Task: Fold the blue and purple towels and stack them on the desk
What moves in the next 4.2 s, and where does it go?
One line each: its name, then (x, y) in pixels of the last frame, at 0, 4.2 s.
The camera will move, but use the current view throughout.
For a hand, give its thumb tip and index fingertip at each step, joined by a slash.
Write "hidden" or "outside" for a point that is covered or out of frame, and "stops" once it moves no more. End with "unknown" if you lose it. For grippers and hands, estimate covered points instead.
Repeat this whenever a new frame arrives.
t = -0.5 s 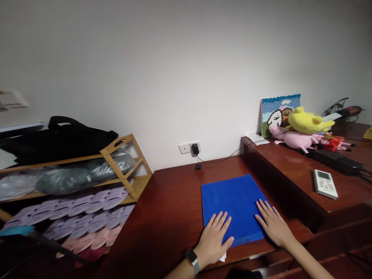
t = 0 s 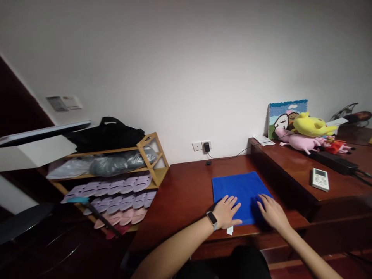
left hand: (242, 223)/(241, 205) (215, 213)/(210, 210)
right hand: (256, 202)/(255, 199) (286, 231)/(284, 228)

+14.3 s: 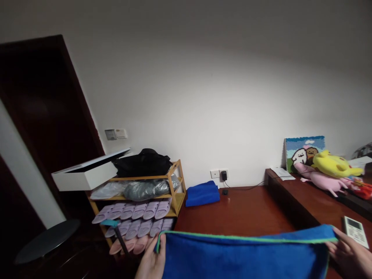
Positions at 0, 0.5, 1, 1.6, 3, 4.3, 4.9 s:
blue towel with green trim: hidden (234, 203) (233, 238) (234, 246) (228, 229) (230, 240) (223, 239)

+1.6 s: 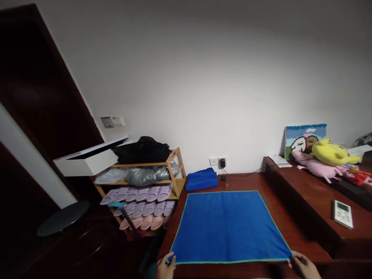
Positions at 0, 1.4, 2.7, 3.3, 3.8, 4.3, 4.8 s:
blue towel with green trim: (228, 225) (224, 210) (225, 219) (219, 218) (218, 215) (223, 218) (222, 218)
left hand: (174, 253)/(174, 254) (196, 200)/(196, 193) (193, 198)/(193, 194) stops
right hand: (288, 254)/(288, 258) (253, 200)/(254, 194) (254, 201)/(255, 195) (247, 196)/(248, 191) (218, 201)/(218, 194) (250, 196)/(251, 189) (235, 193)/(237, 187)

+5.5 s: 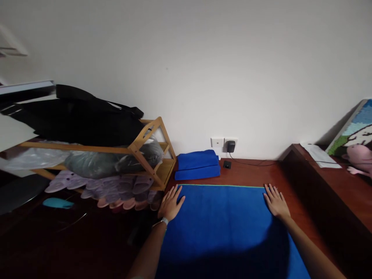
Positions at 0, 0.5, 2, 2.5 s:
blue towel with green trim: (226, 231) (227, 235) (226, 225) (226, 223)
right hand: (265, 195)/(266, 186) (233, 210)/(235, 195) (262, 194)/(263, 184) (263, 193)/(267, 183)

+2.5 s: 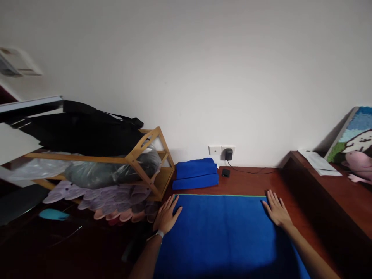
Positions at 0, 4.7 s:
blue towel with green trim: (226, 236) outside
left hand: (180, 206)/(179, 195) outside
right hand: (263, 203)/(267, 192) (219, 233)/(221, 219)

